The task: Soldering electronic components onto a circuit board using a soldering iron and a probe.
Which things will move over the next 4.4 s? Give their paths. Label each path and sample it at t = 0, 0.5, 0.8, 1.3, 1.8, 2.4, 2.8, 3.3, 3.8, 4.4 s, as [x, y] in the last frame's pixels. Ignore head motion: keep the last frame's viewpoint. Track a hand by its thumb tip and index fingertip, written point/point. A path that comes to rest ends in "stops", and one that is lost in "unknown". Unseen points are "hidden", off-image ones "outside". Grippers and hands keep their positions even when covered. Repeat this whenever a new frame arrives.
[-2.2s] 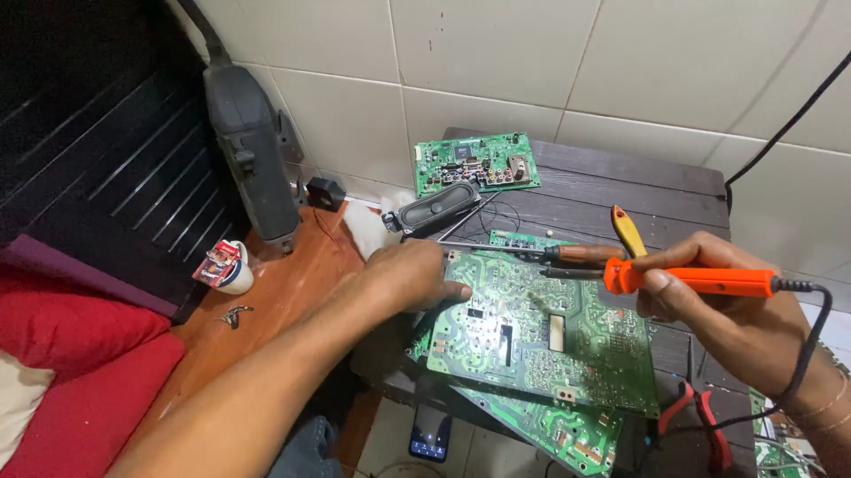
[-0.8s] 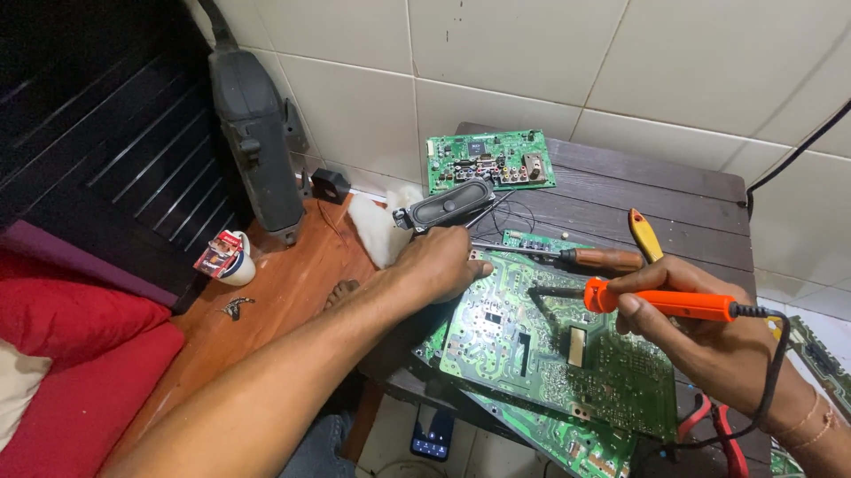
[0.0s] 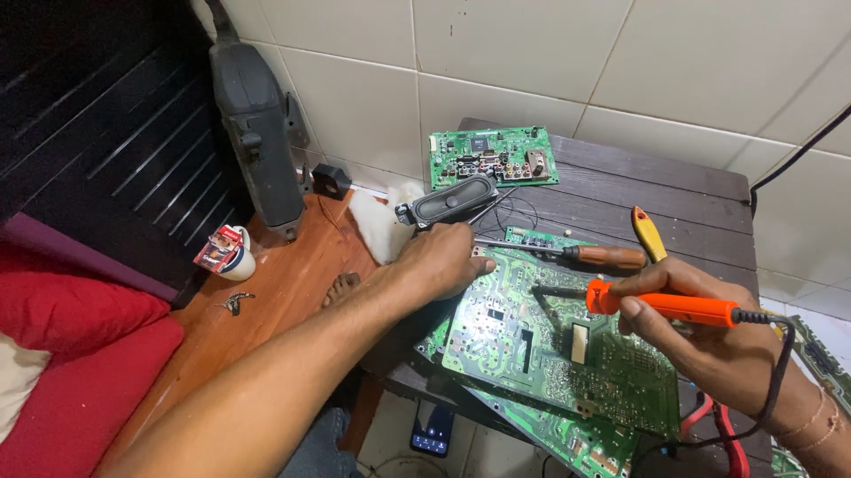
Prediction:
right hand: [625, 305]/[615, 310] [633, 295]/[622, 304] [625, 304]/[611, 302] [642, 290]/[636, 299] [626, 301]/[614, 304] [628, 300]/[618, 305] [626, 301]/[612, 306] [623, 300]/[616, 313] [646, 288]/[638, 301] [622, 300]/[616, 309]

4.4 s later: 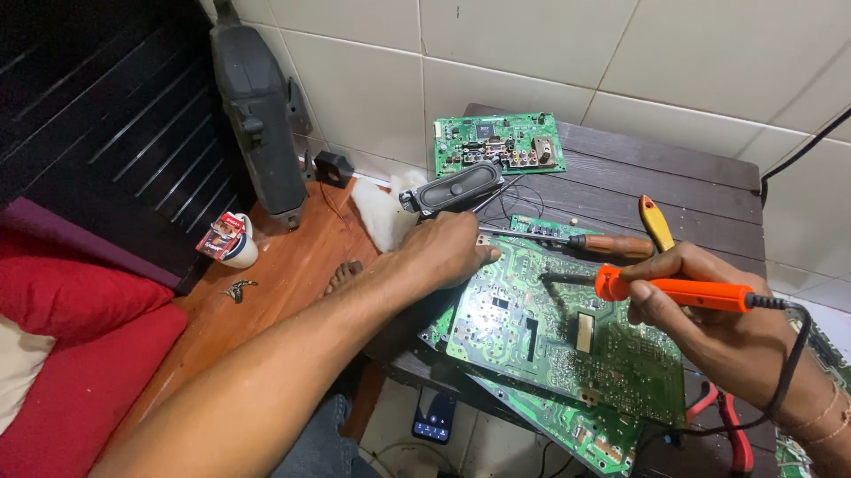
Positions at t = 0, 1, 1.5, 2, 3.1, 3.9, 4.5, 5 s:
orange soldering iron: [644, 288] [680, 253] [664, 263] [645, 270] [636, 277] [637, 276] [633, 280] [629, 287]
right hand: [633, 288]/[626, 297] [685, 240]/[672, 254] [661, 253]/[656, 271] [645, 258]/[642, 282] [633, 267]/[624, 284] [635, 268]/[627, 283] [626, 277]/[616, 292] [621, 289]/[611, 301]

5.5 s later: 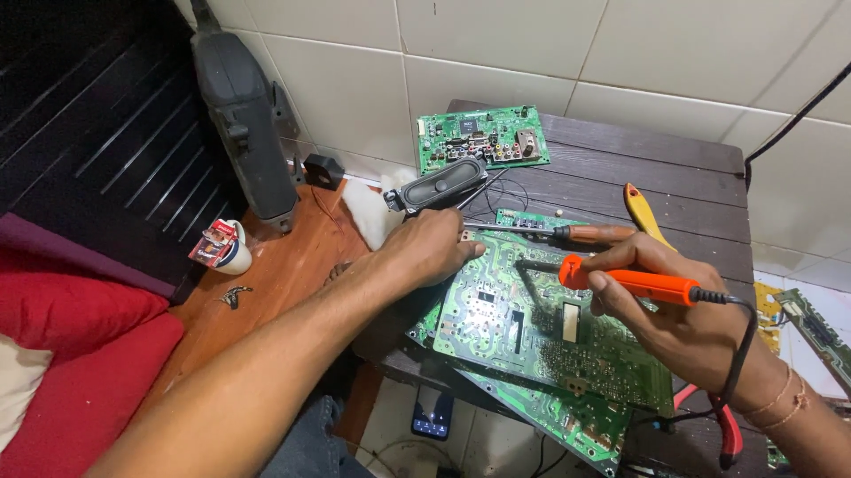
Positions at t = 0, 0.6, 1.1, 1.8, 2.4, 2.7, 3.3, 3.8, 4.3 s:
orange soldering iron: [606, 276] [606, 275] [609, 274] [604, 279] [602, 279] [612, 272] [603, 278] [602, 281] [623, 260]
right hand: [598, 279]/[587, 283] [598, 276]/[587, 285] [600, 276]/[588, 275] [594, 283]/[586, 282] [593, 284]/[585, 282] [602, 273]/[591, 278] [596, 281]/[589, 280] [590, 280]/[589, 288] [620, 254]/[611, 261]

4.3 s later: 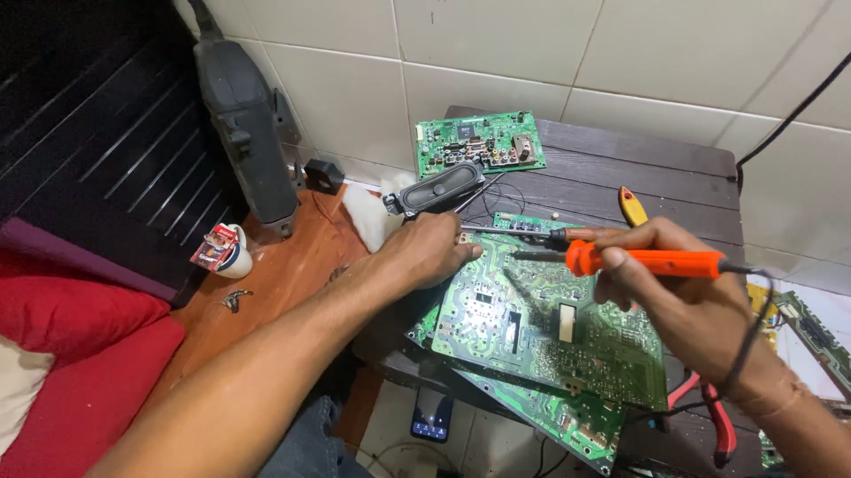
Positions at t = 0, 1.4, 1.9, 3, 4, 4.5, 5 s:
orange soldering iron: [614, 260] [605, 268] [691, 247] [657, 260] [643, 264] stops
right hand: [612, 254]/[603, 261] [598, 273]/[586, 274] [689, 228]/[688, 238] [647, 252]/[650, 265] [631, 256]/[640, 274] [630, 257]/[641, 273] [624, 260]/[641, 279]

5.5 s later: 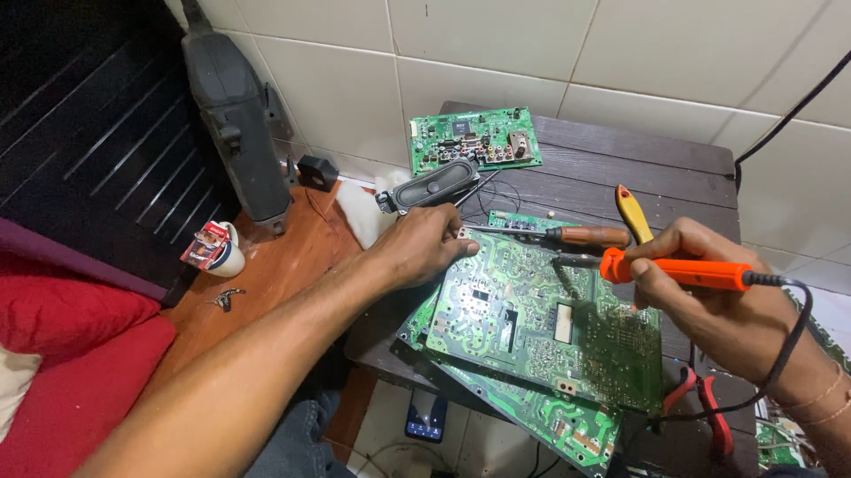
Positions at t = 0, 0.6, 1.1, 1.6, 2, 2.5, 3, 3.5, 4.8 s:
orange soldering iron: [648, 268] [656, 264] [643, 274] [640, 275] [640, 272] [637, 276] [659, 269] [674, 275] outside
yellow-handled brush: [636, 220] [636, 220] [636, 220] [636, 220] [636, 220] [636, 220] [636, 220] [636, 220] [668, 231]
left hand: [479, 247]/[457, 246] [481, 247]/[459, 243] [481, 248]/[459, 247] [478, 249]/[457, 249] [476, 249]/[458, 246] [477, 248]/[459, 245] [477, 247]/[454, 247] [505, 286]/[493, 266] [682, 208]/[646, 201]
right hand: [638, 267]/[643, 280] [647, 257]/[654, 274] [628, 273]/[639, 282] [630, 277]/[641, 283] [625, 271]/[644, 281] [621, 276]/[644, 283] [652, 272]/[659, 281] [660, 283]/[665, 281] outside

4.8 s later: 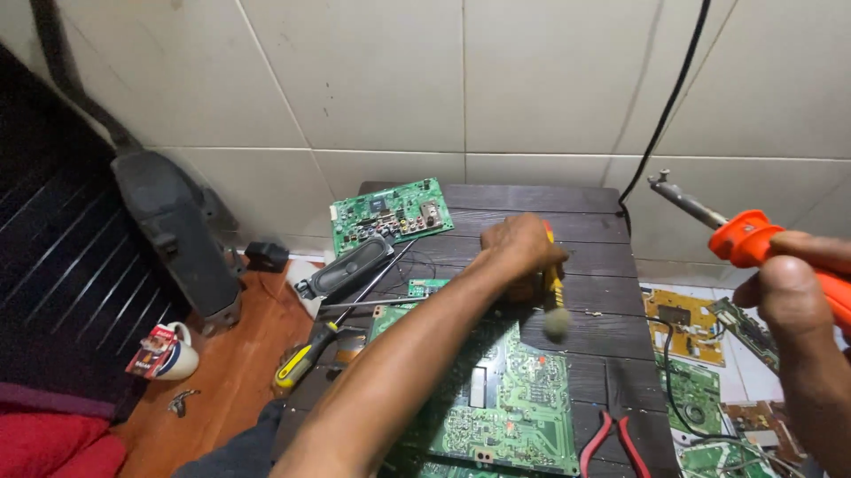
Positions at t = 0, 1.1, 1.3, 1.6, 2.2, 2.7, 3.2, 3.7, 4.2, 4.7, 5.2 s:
orange soldering iron: [769, 250] [585, 308] [580, 310] [572, 320] [571, 324] [548, 332] [547, 334] [545, 333] [528, 346] [538, 338] [559, 322]
yellow-handled brush: [553, 281] [386, 333] [376, 313] [401, 329] [405, 317] [403, 326] [389, 325] [338, 312] [333, 307] [353, 341] [401, 369]
left hand: [566, 256]/[540, 252] [404, 324]/[392, 340] [393, 298]/[380, 318] [422, 319]/[410, 335] [421, 303]/[411, 330] [426, 316]/[414, 338] [411, 312]/[403, 341] [361, 294]/[352, 324] [348, 305]/[337, 339] [382, 345]/[348, 378] [435, 355]/[412, 389]
right hand: [785, 263]/[772, 239] [576, 315]/[581, 295] [572, 317]/[579, 295] [563, 325]/[568, 306] [557, 329]/[564, 313] [538, 331]/[543, 316] [535, 334]/[544, 320] [535, 336]/[544, 327] [519, 351]/[525, 348] [527, 347]/[536, 346] [547, 324]/[553, 322]

